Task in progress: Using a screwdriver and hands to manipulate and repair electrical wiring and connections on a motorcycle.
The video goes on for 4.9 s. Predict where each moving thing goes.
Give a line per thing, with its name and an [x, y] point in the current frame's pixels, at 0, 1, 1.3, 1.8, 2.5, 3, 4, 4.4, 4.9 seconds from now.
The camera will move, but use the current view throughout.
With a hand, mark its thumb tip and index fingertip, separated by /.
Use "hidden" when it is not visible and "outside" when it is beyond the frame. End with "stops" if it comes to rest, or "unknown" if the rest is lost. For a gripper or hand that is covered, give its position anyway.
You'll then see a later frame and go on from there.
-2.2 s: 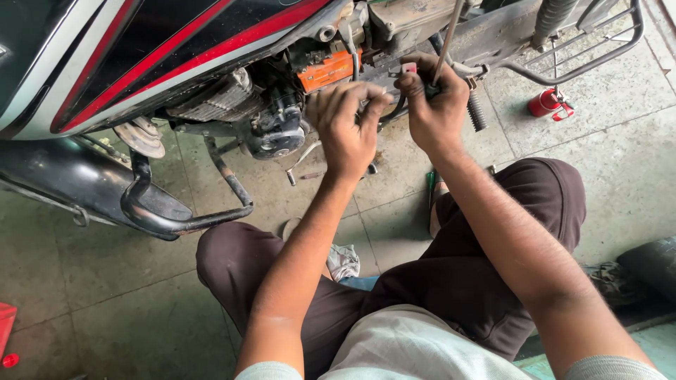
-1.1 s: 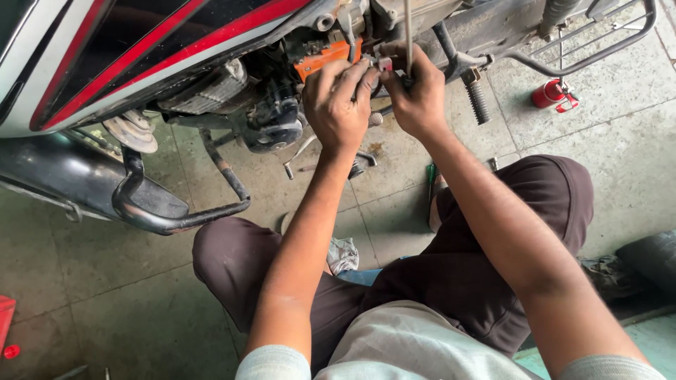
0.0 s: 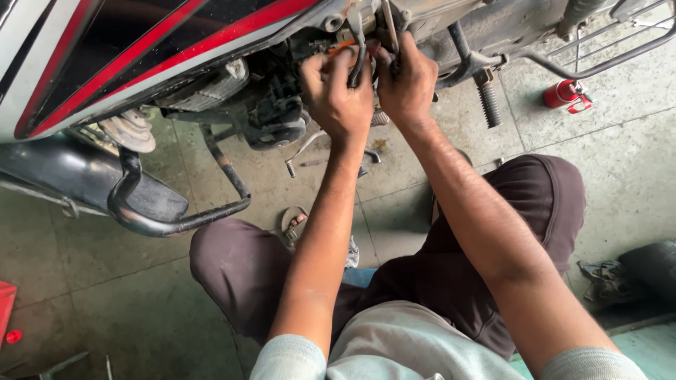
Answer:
blue-handled screwdriver: [394, 44] [387, 42] [437, 72] [426, 139] [425, 127] [409, 124] [414, 128] [441, 126] [452, 136]
battery cable with red terminal cap: [373, 50] [373, 46] [378, 40] [361, 53] [369, 50] [377, 46] [390, 55] [390, 55] hidden
left hand: [365, 57]/[351, 51] [363, 56]/[348, 65] [365, 48]/[353, 57] [358, 50]/[351, 61] [362, 49]/[348, 51] [364, 51]/[353, 48] [368, 103]/[360, 89] [447, 111]/[459, 112] [450, 105]/[458, 112]
right hand: [378, 44]/[385, 41] [377, 47]/[388, 49] [418, 59]/[422, 68] [414, 171]/[419, 131] [430, 168]/[434, 120] [417, 159]/[422, 118] [419, 154]/[428, 131] [466, 166]/[456, 154] [481, 187]/[472, 171]

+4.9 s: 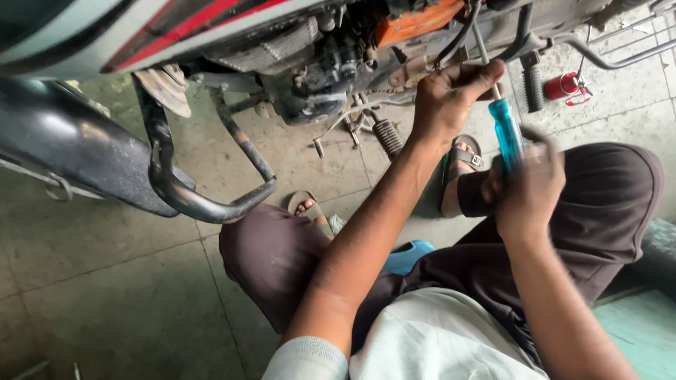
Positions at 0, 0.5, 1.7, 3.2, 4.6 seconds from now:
blue-handled screwdriver: [497, 100] [503, 97] [500, 104] [506, 120] [452, 153]
left hand: [497, 68]/[499, 78] [498, 69]/[495, 85] [499, 73]/[497, 78] [504, 68]/[511, 78] [424, 65]/[422, 82]
right hand: [531, 148]/[516, 135] [516, 145]/[537, 142] [550, 141]/[512, 157] [513, 139]/[513, 119] [466, 199]/[471, 164]

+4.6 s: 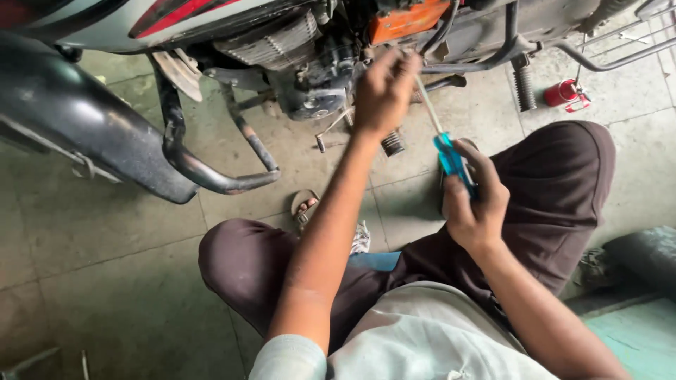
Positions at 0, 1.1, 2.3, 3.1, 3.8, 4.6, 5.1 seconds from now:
blue-handled screwdriver: [440, 134] [409, 100] [466, 113] [482, 94] [496, 80] [416, 96] [411, 101]
left hand: [414, 56]/[414, 74] [393, 44]/[403, 36] [460, 61]/[450, 83] [476, 41]/[469, 65] [498, 50]/[499, 59] [407, 32]/[395, 50] [403, 34]/[393, 51]
right hand: [454, 177]/[458, 144] [414, 150]/[416, 101] [464, 143]/[471, 110] [478, 116]/[488, 85] [496, 89]/[505, 92] [425, 145]/[432, 109] [420, 152]/[424, 114]

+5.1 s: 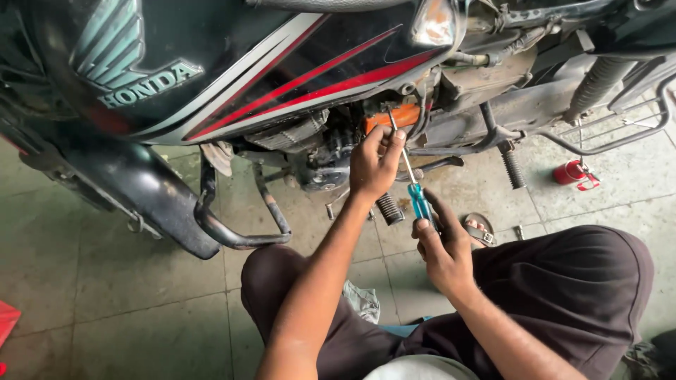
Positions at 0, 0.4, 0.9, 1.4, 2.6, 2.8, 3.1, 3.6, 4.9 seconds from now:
blue-handled screwdriver: [412, 182] [405, 186] [408, 186] [408, 187] [433, 189] [433, 164] [451, 174] [421, 185] [434, 176]
left hand: [401, 133]/[397, 143] [398, 131]/[396, 144] [401, 138]/[410, 139] [401, 134]/[402, 123] [398, 192]/[381, 184] [371, 171]/[357, 141] [377, 177]/[376, 169] [404, 186]/[414, 180] [379, 129]/[374, 118]
right hand: [420, 223]/[424, 191] [428, 221]/[407, 203] [433, 226]/[405, 230] [419, 235]/[407, 223] [413, 197]/[417, 198] [409, 163]/[412, 152] [428, 146]/[429, 148] [406, 158]/[401, 157] [407, 153]/[406, 146]

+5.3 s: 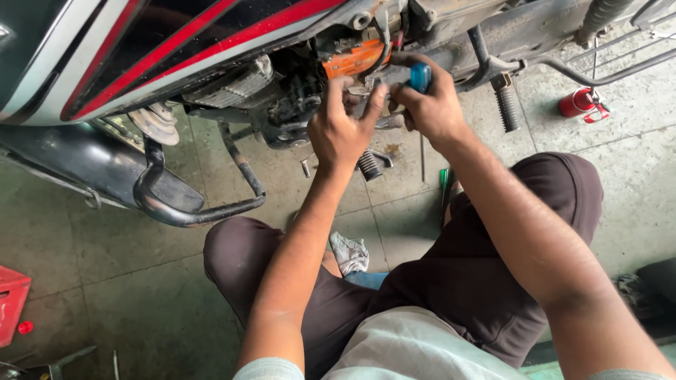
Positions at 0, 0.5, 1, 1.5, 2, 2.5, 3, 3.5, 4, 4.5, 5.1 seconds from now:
blue-handled screwdriver: [421, 116] [422, 110] [395, 108] [387, 104] [390, 107] [387, 111] [404, 97] [398, 102] [399, 96] [396, 99] [400, 92]
left hand: [383, 91]/[352, 82] [350, 103]/[348, 85] [342, 85]/[349, 64] [339, 81]/[344, 87] [343, 64]/[348, 60] [363, 80]/[369, 63] [364, 71]/[369, 61] [354, 65]/[358, 60] [349, 69]/[356, 61] [342, 55]/[340, 48] [356, 52]/[352, 48]
right hand: [393, 88]/[393, 57] [387, 88]/[385, 85] [392, 116]/[381, 64] [379, 119]/[372, 81] [382, 126]/[368, 76] [382, 125]/[379, 75] [389, 109]/[386, 83] [375, 73]/[378, 73] [372, 65]/[383, 61] [370, 64]/[380, 62] [373, 68]/[384, 69]

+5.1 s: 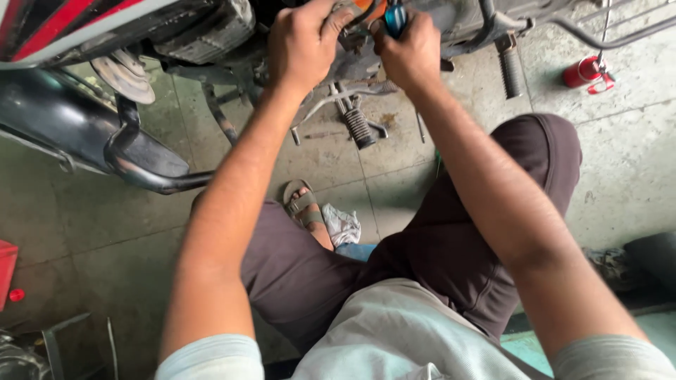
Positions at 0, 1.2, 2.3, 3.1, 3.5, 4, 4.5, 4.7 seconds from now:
blue-handled screwdriver: [407, 61] [377, 30] [374, 24] [452, 102] [423, 101] [400, 104] [394, 109] [396, 111]
left hand: [360, 13]/[355, 8] [342, 27]/outside [332, 11]/outside [359, 15]/[347, 2] [362, 15]/outside [363, 16]/outside [388, 53]/[407, 74] [393, 60]/[400, 78]
right hand: [378, 33]/[390, 35] [353, 27]/[352, 6] [350, 12]/[360, 2] [485, 144]/[497, 117] [449, 146]/[462, 121] [414, 154]/[425, 116] [427, 142]/[404, 157] [420, 160]/[406, 170]

